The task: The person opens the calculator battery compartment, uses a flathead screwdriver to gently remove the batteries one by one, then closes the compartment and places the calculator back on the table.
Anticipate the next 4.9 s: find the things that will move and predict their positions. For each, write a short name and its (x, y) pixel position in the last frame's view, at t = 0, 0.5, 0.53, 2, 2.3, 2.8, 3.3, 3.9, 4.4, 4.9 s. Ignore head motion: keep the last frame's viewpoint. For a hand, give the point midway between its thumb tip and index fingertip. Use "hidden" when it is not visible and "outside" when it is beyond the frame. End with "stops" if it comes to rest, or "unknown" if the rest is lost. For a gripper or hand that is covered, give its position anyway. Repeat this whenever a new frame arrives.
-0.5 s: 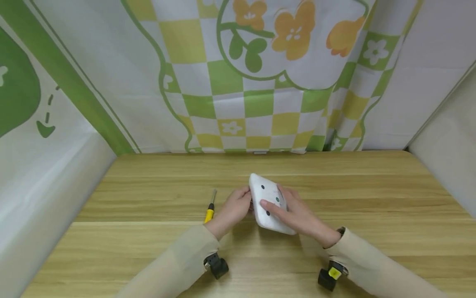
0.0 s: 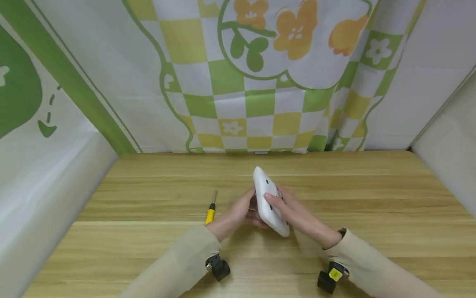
left hand: (256, 189) (257, 193) (257, 192) (256, 197) (247, 198) (239, 198) (240, 199) (241, 199) (241, 201) (242, 205)
right hand: (261, 187) (262, 186) (262, 186) (276, 190) (279, 189) (282, 191) (283, 194) stops

